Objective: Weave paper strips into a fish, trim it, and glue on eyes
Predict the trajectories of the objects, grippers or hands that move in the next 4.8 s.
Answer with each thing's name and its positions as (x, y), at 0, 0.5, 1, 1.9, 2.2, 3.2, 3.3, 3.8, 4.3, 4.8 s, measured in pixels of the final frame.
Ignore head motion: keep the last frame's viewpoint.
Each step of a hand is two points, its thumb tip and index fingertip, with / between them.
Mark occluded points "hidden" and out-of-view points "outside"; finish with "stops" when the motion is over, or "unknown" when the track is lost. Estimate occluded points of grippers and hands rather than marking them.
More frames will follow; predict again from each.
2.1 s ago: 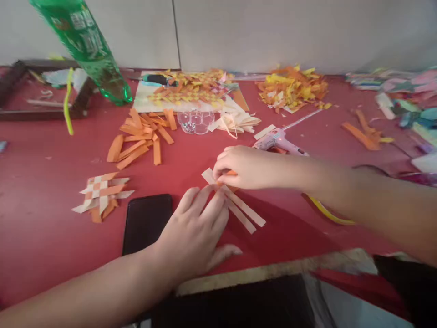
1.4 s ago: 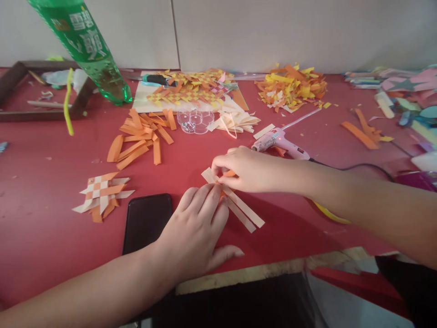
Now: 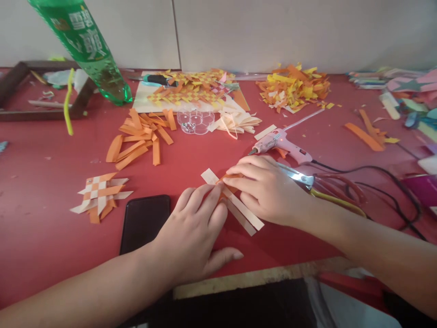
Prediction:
pink hot glue gun: (280, 141) (280, 141) (280, 141) (283, 132) (281, 139) (265, 177) (265, 177) (264, 177) stops
left hand: (244, 255)/(222, 208) (241, 254)/(226, 202) (226, 226)/(222, 198) (213, 204)/(220, 200) (214, 204)/(220, 201) (215, 206)/(221, 200) (215, 206)/(221, 200) (215, 205)/(222, 199) (214, 206)/(219, 205) (215, 206)/(220, 204)
right hand: (240, 185)/(225, 185) (242, 200)/(233, 203) (239, 207)/(237, 210) (287, 146)/(287, 136) unknown

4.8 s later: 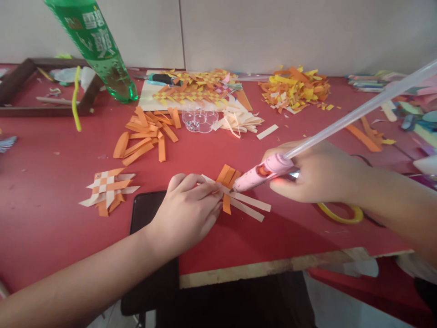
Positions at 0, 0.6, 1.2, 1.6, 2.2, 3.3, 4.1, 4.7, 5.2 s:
pink hot glue gun: (268, 169) (265, 169) (264, 169) (264, 169) (265, 169) (278, 158) (282, 139) stops
right hand: (279, 173)/(282, 178) (275, 173)/(277, 177) (277, 172)/(282, 177) (274, 173)/(281, 177) (275, 173)/(285, 176) (289, 167)/(294, 174) (289, 148)/(285, 144) (242, 197)/(235, 201) (240, 196)/(233, 197)

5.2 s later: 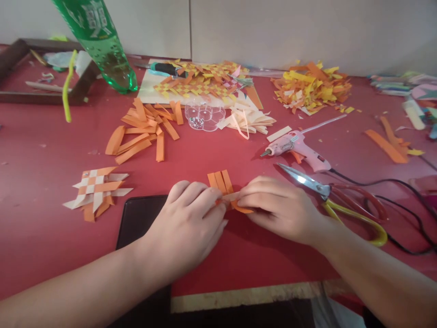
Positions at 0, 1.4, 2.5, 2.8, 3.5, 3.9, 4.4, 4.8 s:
orange and cream paper weave with long strips: (224, 195) (225, 195) (224, 193) (228, 196) (229, 199) (226, 205) (227, 206) (230, 200)
cream paper strip: hidden hidden hidden hidden (257, 111) (236, 190) (235, 198) (244, 209)
left hand: (222, 214)/(221, 212) (225, 217)/(227, 206) (225, 218)/(227, 205) (230, 230)/(233, 203) (235, 241)/(233, 205) (231, 231)/(229, 208) (226, 220)/(228, 211) (227, 225)/(235, 206)
right hand: (245, 207)/(237, 208) (239, 197)/(237, 200) (247, 204)/(230, 204) (267, 181)/(253, 171) (261, 130)/(256, 139) (257, 197)/(247, 206) (246, 198)/(236, 198) (247, 201)/(248, 203)

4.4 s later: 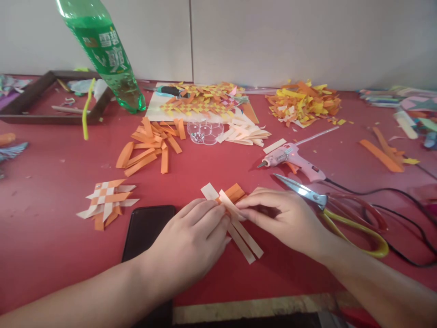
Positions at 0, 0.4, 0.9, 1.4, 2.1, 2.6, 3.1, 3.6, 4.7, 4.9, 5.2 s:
orange and cream paper weave with long strips: (227, 216) (229, 209) (229, 213) (231, 218) (232, 217) (237, 218) (231, 216) stops
cream paper strip: (234, 208) (242, 218) (246, 231) (248, 223) (246, 217) (250, 196) (253, 179) stops
left hand: (226, 230)/(228, 221) (227, 234)/(234, 216) (229, 239)/(241, 205) (225, 228)/(229, 198) (233, 244)/(233, 237) (238, 261)/(242, 226) (244, 262)/(229, 233) (247, 272)/(223, 235) (231, 242)/(235, 214) (233, 244)/(231, 224) (234, 251)/(229, 227)
right hand: (244, 208)/(235, 208) (245, 211)/(245, 212) (243, 221)/(246, 220) (240, 212)/(235, 215) (240, 206)/(243, 204) (253, 191)/(245, 192) (238, 209)/(237, 194) (236, 215)/(229, 210) (247, 214)/(236, 208) stops

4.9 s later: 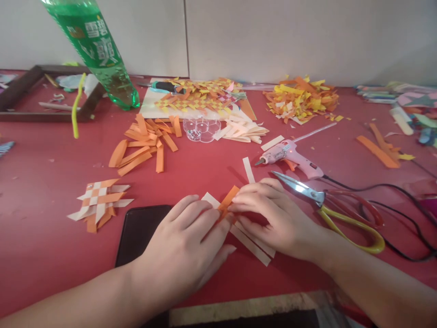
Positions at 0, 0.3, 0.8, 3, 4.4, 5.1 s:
cream paper strip: (251, 177) (251, 177) (257, 195) hidden (240, 220) (239, 222)
left hand: (230, 244)/(229, 222) (231, 250)/(227, 226) (233, 256)/(232, 226) (230, 248)/(230, 223) (227, 241)/(230, 224) (226, 241)/(231, 222)
right hand: (243, 212)/(232, 208) (243, 212)/(233, 207) (257, 190)/(255, 185) outside/(410, 103) (237, 218)/(231, 215) (238, 211)/(226, 206)

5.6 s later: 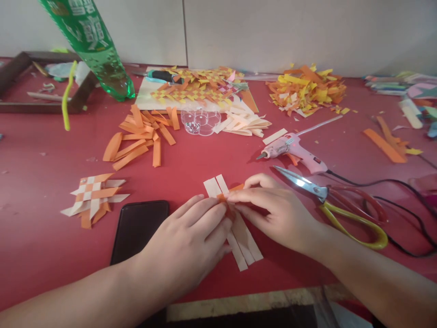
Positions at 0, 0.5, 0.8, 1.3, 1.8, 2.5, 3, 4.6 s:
right hand: (240, 202)/(226, 199) (241, 201)/(226, 197) (242, 202)/(226, 192) (243, 203)/(227, 190) (242, 205)/(229, 190) (243, 204)/(230, 189) (243, 205)/(230, 188) (294, 158)/(290, 152)

